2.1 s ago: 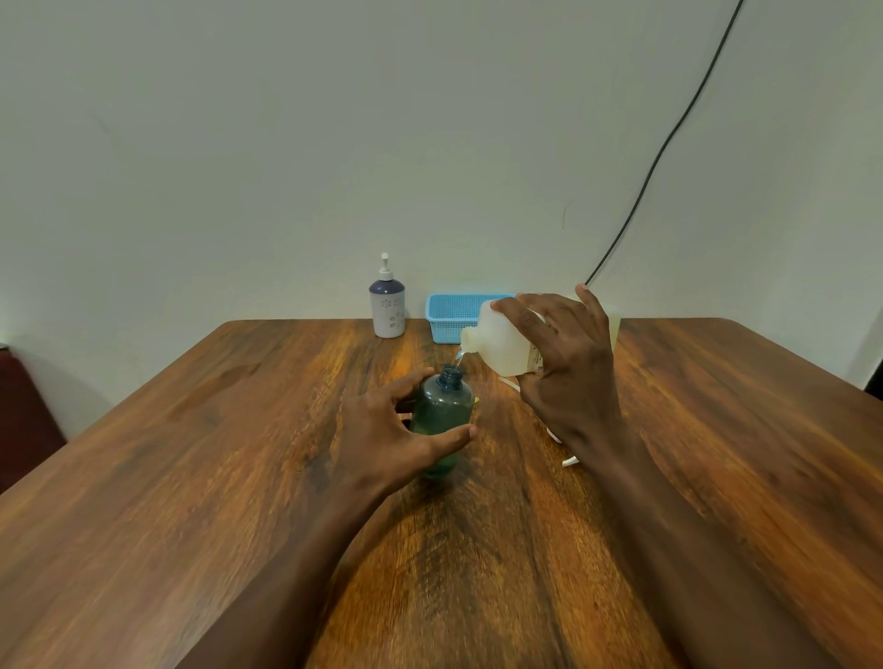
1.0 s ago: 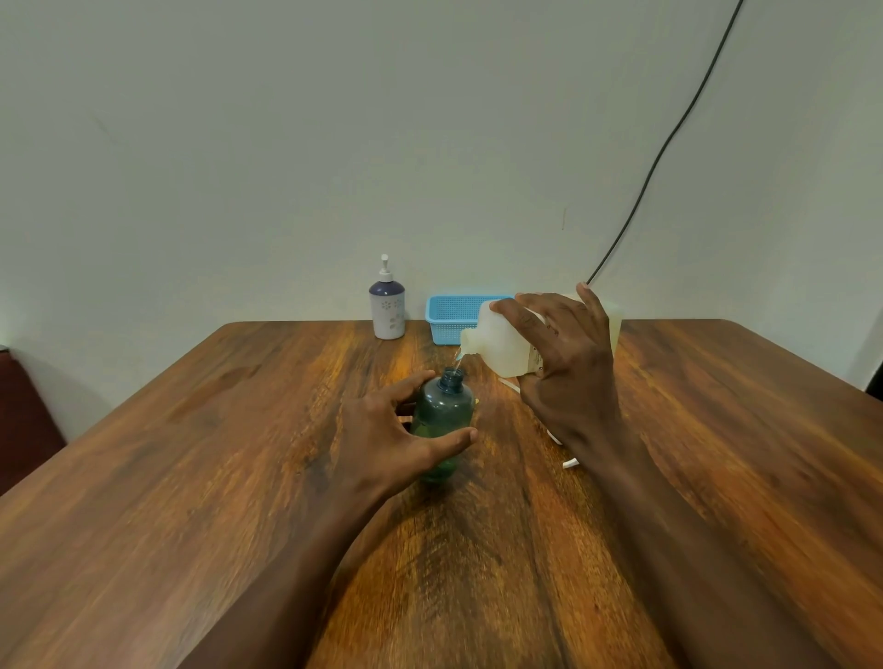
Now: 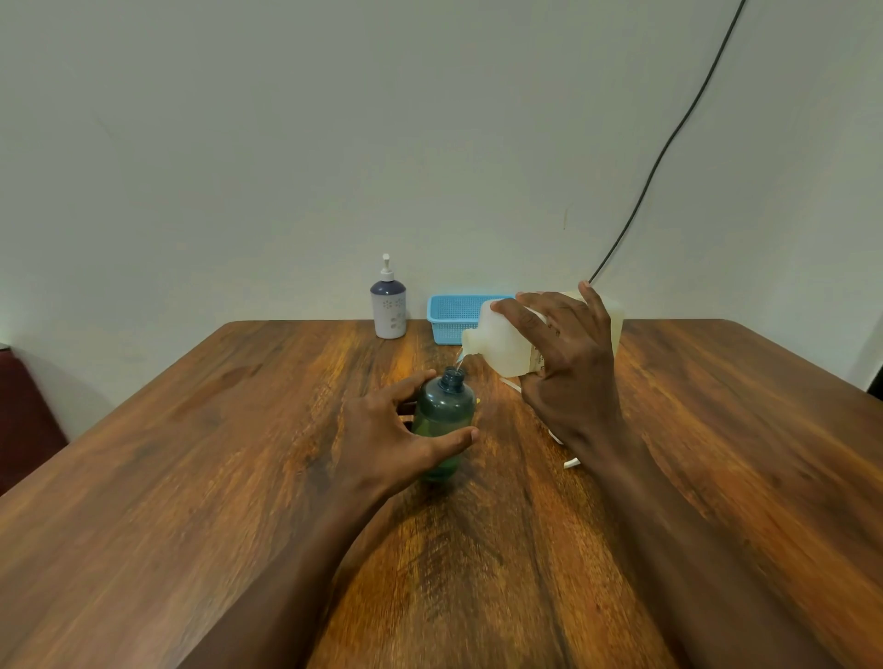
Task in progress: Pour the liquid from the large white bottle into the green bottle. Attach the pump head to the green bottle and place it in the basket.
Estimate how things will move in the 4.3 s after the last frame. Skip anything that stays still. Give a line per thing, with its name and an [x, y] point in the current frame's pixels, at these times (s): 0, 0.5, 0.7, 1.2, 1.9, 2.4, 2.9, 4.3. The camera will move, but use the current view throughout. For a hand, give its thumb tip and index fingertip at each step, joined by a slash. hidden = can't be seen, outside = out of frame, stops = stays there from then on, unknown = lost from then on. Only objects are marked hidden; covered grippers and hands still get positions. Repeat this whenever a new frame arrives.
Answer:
green translucent bottle: [444, 423] [445, 424] [445, 423] [445, 424] [445, 425] [445, 425] [444, 424] [407, 405]
large white bottle: [539, 335] [540, 336] [539, 336] [539, 335] [539, 335] [537, 335] [538, 335] [503, 405]
left hand: [472, 433]/[434, 362] [472, 434]/[433, 362] [472, 433]/[435, 362] [472, 433]/[434, 362] [471, 433]/[432, 363] [470, 433]/[431, 362] [470, 433]/[431, 362] [435, 404]/[388, 345]
right hand: [521, 361]/[511, 298] [521, 361]/[511, 298] [522, 363]/[509, 298] [518, 362]/[509, 300] [519, 362]/[509, 301] [518, 363]/[506, 301] [517, 362]/[504, 303] [481, 398]/[509, 346]

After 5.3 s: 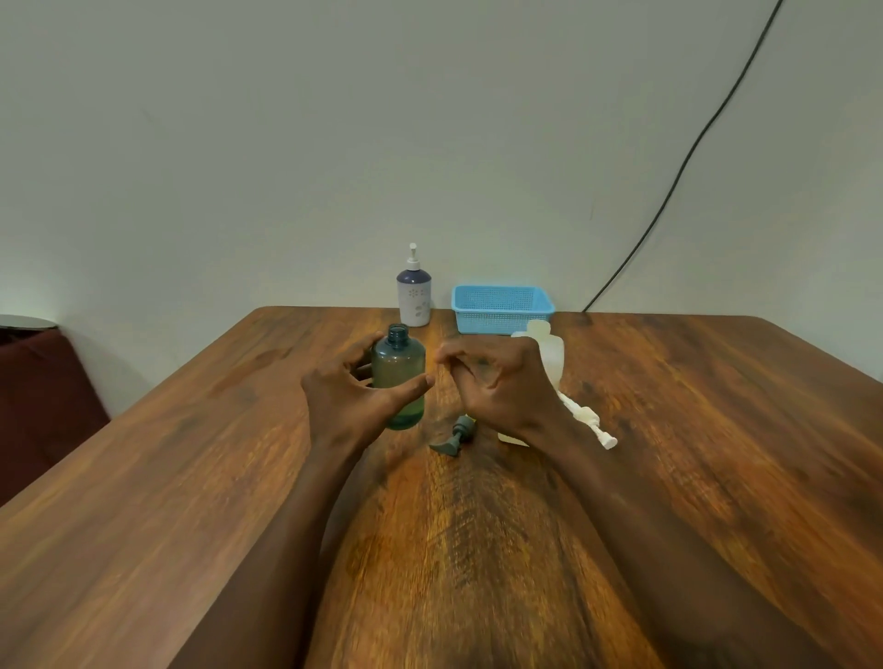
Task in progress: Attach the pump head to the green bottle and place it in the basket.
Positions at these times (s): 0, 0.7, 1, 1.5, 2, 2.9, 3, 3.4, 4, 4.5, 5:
green translucent bottle: [399, 378] [375, 379] [387, 386] [386, 386] [393, 386] [416, 390] [417, 390] [419, 388] [425, 390] stops
green pump head with yellow tube: [462, 429] [432, 399] [444, 294] [454, 273] [459, 276] [422, 323] [427, 322] [424, 318] [428, 321] [437, 317] [436, 321]
left hand: [431, 373]/[385, 325] [405, 373]/[360, 329] [417, 384]/[370, 336] [414, 384]/[372, 335] [421, 385]/[373, 334] [446, 387]/[396, 329] [448, 387]/[402, 332] [449, 384]/[396, 327] [455, 388]/[405, 329] [456, 389]/[409, 330] [461, 392]/[421, 335]
right hand: [449, 366]/[437, 343] [442, 403]/[428, 399] [455, 290]/[456, 270] [475, 262]/[473, 234] [481, 264]/[480, 237] [409, 347]/[424, 318] [404, 344]/[436, 327] [420, 336]/[430, 273] [421, 343]/[423, 283] [419, 342]/[425, 295] [407, 339]/[420, 311]

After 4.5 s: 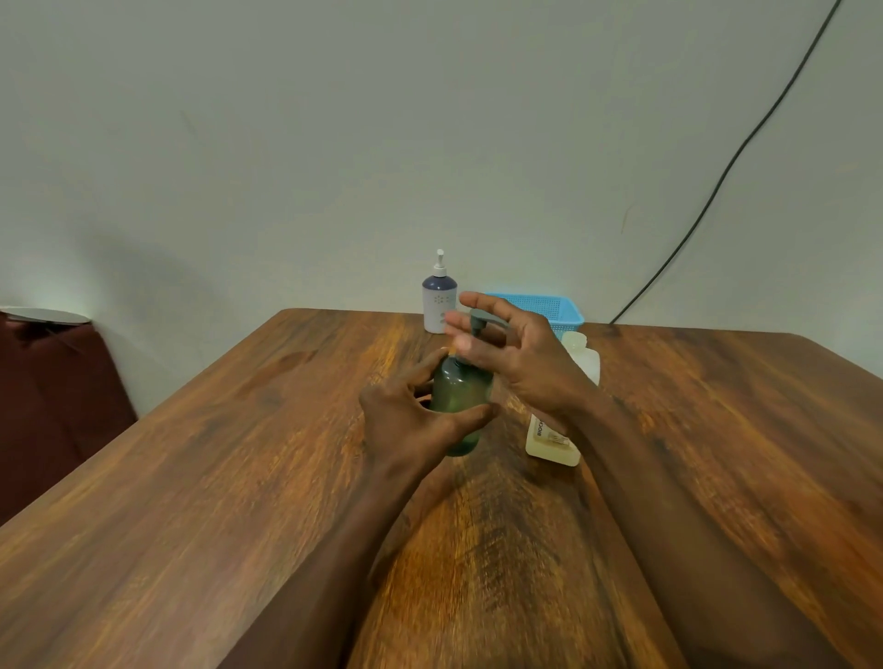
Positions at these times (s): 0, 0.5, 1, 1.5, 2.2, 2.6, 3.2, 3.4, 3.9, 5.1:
green translucent bottle: [462, 400] [466, 403] [462, 400] [475, 405] [472, 395] [472, 360] [525, 253] [544, 245] [567, 281] [562, 308]
green pump head with yellow tube: [476, 327] [476, 331] [469, 329] [486, 335] [474, 323] [483, 284] [537, 210] [555, 209] [570, 253] hidden
left hand: [492, 402]/[444, 339] [498, 405]/[456, 344] [493, 400]/[445, 333] [506, 406]/[465, 340] [506, 396]/[462, 328] [507, 357]/[460, 294] [556, 253]/[526, 229] [565, 245]/[545, 229] [578, 283]/[563, 275] [465, 280]/[412, 265]
right hand: [456, 352]/[462, 303] [444, 348]/[457, 320] [448, 352]/[461, 304] [464, 357]/[471, 332] [459, 348]/[464, 301] [464, 306]/[479, 258] [527, 224]/[537, 213] [544, 224]/[553, 214] [561, 265]/[566, 257] [513, 264]/[523, 252]

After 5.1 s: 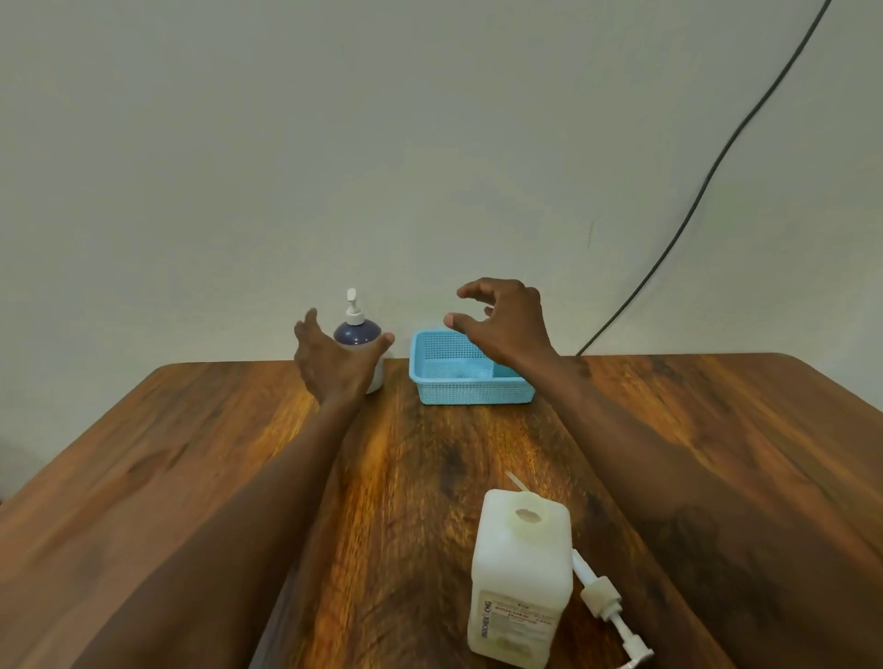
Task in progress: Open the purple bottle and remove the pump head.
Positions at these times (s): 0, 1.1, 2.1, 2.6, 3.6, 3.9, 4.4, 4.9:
purple and white bottle: [359, 356] [380, 343] outside outside outside outside [287, 638] [283, 633]
small white pump head: [353, 306] [394, 263] outside outside outside outside hidden outside
left hand: [387, 332]/[313, 313] [422, 354]/[363, 284] outside/[331, 629] outside/[307, 585] outside/[289, 591] outside/[282, 587] outside/[270, 579] outside/[260, 575]
right hand: [445, 318]/[460, 296] [424, 287]/[440, 274] [297, 606]/[320, 567] [254, 629]/[343, 568] [247, 632]/[339, 493] [299, 581]/[356, 455] [404, 506]/[502, 405] [369, 593]/[387, 547]

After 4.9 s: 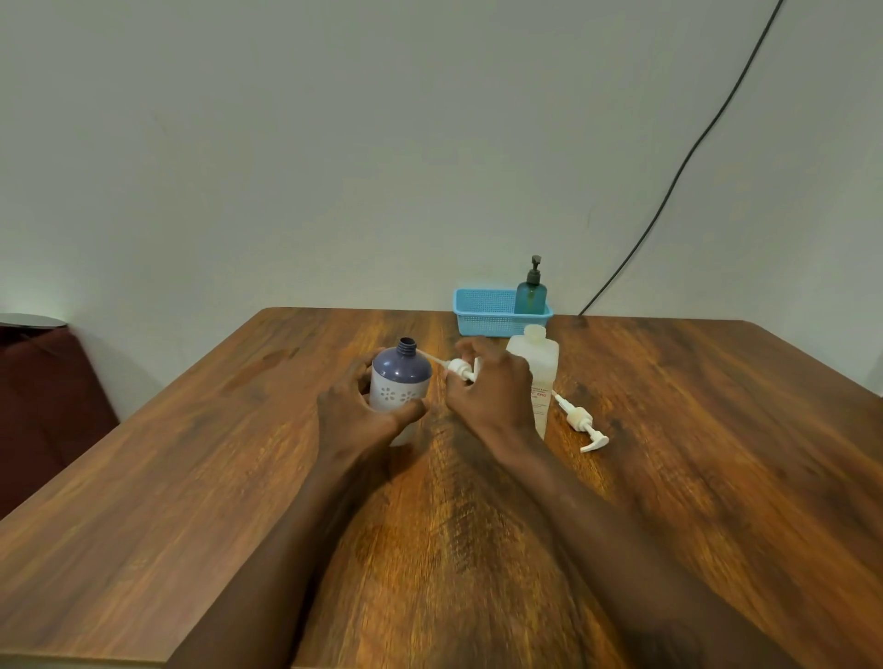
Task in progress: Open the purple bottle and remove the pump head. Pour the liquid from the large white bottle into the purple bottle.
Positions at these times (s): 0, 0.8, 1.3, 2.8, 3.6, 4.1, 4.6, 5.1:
large white bottle: [533, 379] [533, 379] [528, 388] [549, 332] [549, 330] stops
purple and white bottle: [399, 390] [412, 390] [453, 386] [459, 386] [456, 391] stops
small white pump head: [459, 367] [483, 440] stops
left hand: [423, 403]/[389, 358] [441, 401]/[401, 350] [481, 394]/[436, 342] [493, 397]/[453, 344] [486, 406]/[443, 337] [487, 409]/[453, 341] [483, 408]/[451, 347] [482, 407]/[445, 348]
right hand: [445, 374]/[456, 351] [458, 382]/[463, 356] [509, 382]/[552, 336] [525, 356]/[535, 296] [534, 358]/[524, 298] stops

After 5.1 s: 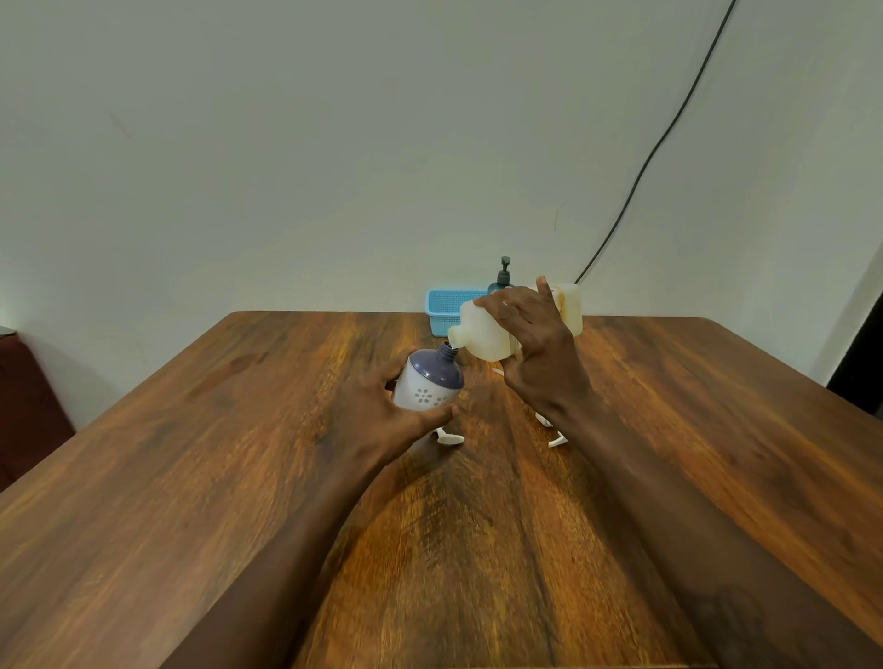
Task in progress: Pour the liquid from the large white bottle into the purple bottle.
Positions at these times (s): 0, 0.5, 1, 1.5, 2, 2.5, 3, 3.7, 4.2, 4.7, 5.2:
large white bottle: [516, 321] [516, 321] [519, 317] [519, 315] [518, 314] [517, 312] [514, 309] [512, 307] [510, 304] [502, 331] [494, 369]
right hand: [503, 351]/[487, 297] [502, 349]/[487, 297] [504, 346]/[489, 294] [504, 345]/[488, 295] [503, 345]/[487, 295] [500, 343]/[484, 293] [495, 341]/[479, 293] [494, 338]/[474, 294] [495, 335]/[470, 295] [478, 355]/[482, 298] [476, 364]/[518, 330]

